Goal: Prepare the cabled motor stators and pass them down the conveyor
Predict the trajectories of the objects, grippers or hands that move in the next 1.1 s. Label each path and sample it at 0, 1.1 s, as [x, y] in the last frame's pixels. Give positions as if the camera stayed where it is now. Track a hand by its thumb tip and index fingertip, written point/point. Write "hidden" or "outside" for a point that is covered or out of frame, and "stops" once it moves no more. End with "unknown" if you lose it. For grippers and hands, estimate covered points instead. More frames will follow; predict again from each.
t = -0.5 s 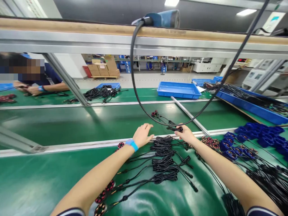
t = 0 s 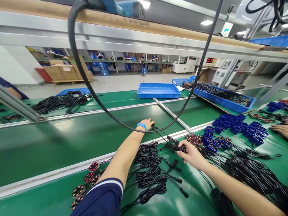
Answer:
red motor stator with black cable: [153, 126] outside
left hand: [152, 127]/[154, 123] outside
right hand: [178, 151]/[180, 147] outside

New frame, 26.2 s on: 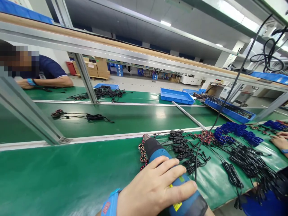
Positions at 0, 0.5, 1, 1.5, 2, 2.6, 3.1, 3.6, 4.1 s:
blue heat gun: [173, 177] [221, 65] [184, 53] hidden hidden hidden hidden hidden hidden
red motor stator with black cable: hidden [155, 198] [155, 198] [159, 189] [158, 199] [161, 206] stops
copper motor stator with black cable: hidden hidden hidden [150, 182] [150, 182] [150, 182] [152, 190] [152, 191] [155, 192]
left hand: [179, 186]/[194, 185] [169, 173]/[183, 168] [161, 161]/[165, 155] [159, 187]/[158, 186] [158, 208]/[158, 204] [163, 212]/[157, 202] [155, 194]/[153, 192] [155, 193]/[153, 187] [158, 197]/[156, 189]
right hand: outside/[180, 185] [217, 90]/[208, 90] [195, 48]/[200, 46] [178, 178]/[176, 175] [165, 205]/[162, 200] [169, 190]/[160, 188] [162, 189]/[154, 182] [165, 184]/[158, 184] [161, 183]/[160, 186]

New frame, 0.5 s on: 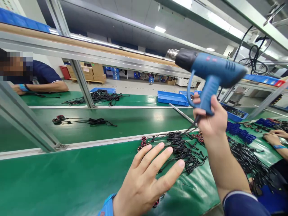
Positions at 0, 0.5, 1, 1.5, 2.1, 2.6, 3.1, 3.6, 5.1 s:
blue heat gun: [211, 71] [178, 59] hidden hidden hidden hidden hidden hidden hidden
red motor stator with black cable: [156, 203] [156, 203] [160, 189] [159, 200] [161, 206] stops
copper motor stator with black cable: hidden hidden [150, 184] [150, 184] [150, 184] [152, 192] [153, 193] [155, 193] [155, 201]
copper motor stator with black cable: hidden hidden hidden [149, 178] [149, 178] [149, 178] [149, 178] [149, 178] [149, 187]
left hand: [169, 171]/[181, 165] [160, 160]/[164, 154] [160, 187]/[158, 186] [159, 209]/[159, 205] [164, 212]/[157, 203] [156, 195]/[154, 193] [155, 194]/[153, 188] [158, 198]/[157, 190] [151, 188]/[149, 184]
right hand: [208, 92]/[201, 93] [188, 54]/[193, 52] [177, 177]/[175, 175] [166, 205]/[162, 200] [169, 190]/[160, 189] [162, 190]/[154, 183] [165, 185]/[158, 186] [161, 184]/[160, 187] [159, 166]/[155, 170]

